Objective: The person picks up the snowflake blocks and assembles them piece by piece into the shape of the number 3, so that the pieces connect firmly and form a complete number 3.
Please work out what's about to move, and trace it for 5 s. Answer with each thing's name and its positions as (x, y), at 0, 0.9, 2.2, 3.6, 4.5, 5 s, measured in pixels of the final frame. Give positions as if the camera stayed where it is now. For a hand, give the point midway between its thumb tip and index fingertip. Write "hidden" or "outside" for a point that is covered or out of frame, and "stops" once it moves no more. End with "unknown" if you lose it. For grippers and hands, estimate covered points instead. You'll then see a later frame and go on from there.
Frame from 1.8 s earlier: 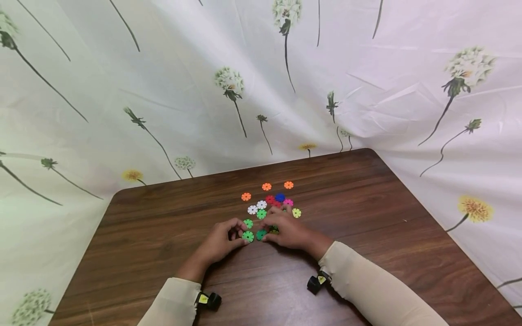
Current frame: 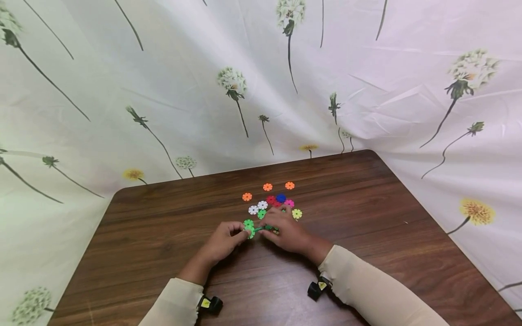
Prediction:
left hand: (239, 235) (241, 235) (240, 233) (243, 228) (244, 224) (245, 223)

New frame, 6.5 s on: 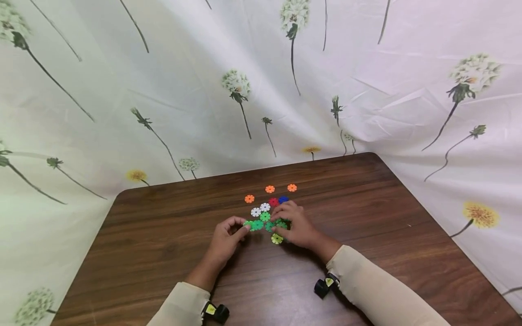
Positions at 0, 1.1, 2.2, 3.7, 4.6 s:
light green snowflake block: (252, 225) (251, 226) (251, 227) (258, 233) (262, 238)
dark green snowflake block: (259, 225) (257, 227) (258, 228) (265, 239) (265, 246)
left hand: (239, 225) (239, 226) (239, 226) (248, 233) (249, 236)
right hand: (261, 225) (258, 226) (259, 225) (255, 218) (251, 225)

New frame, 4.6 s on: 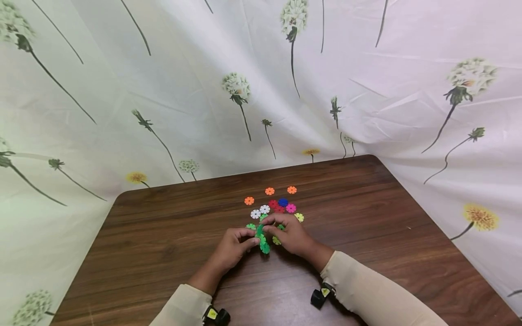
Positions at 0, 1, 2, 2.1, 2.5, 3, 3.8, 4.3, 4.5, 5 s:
light green snowflake block: (262, 240) (260, 242) (260, 241) (261, 240) (261, 239) (260, 242) (253, 231) stops
dark green snowflake block: (265, 248) (262, 250) (261, 249) (261, 248) (261, 247) (259, 249) (255, 237) stops
dark green snowflake block: (260, 231) (260, 233) (261, 232) (261, 231) (261, 230) (257, 228) (251, 225) stops
left hand: (249, 238) (249, 237) (248, 237) (247, 237) (247, 233) (250, 234) (244, 224) (240, 224) stops
right hand: (251, 227) (251, 229) (253, 228) (253, 227) (252, 226) (251, 232) (258, 220) (272, 221) (275, 225) (275, 234)

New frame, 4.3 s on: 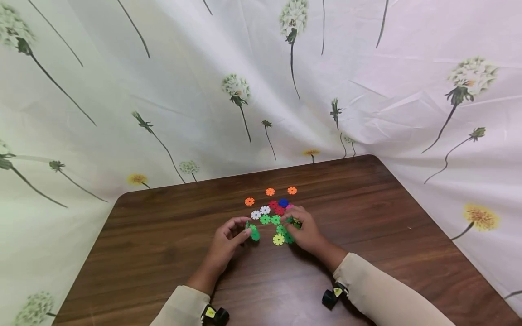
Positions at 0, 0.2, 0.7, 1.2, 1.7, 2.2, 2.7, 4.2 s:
dark green snowflake block: (289, 237) (289, 237) (289, 237) (289, 237) (288, 238) (288, 236) (279, 222) (250, 226)
right hand: (272, 222) (275, 226) (275, 235) (276, 237) (275, 238) (276, 238) (267, 222) (241, 223)

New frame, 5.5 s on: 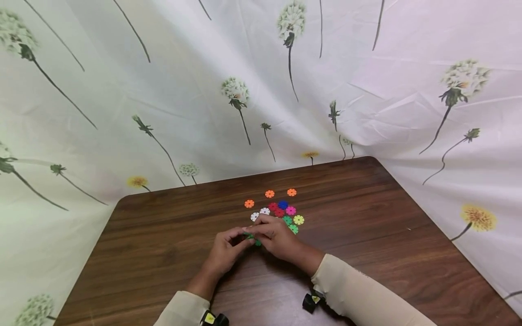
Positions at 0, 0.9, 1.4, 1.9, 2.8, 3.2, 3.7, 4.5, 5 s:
dark green snowflake block: (249, 235) (247, 231) (248, 231) (250, 228) (250, 230) (249, 229) (247, 225) stops
left hand: (243, 236) (245, 234) (244, 234) (246, 232) (238, 229) (237, 228) stops
right hand: (237, 233) (237, 227) (239, 227) (241, 226) (244, 222) (253, 217) (266, 209) (272, 217) (274, 217)

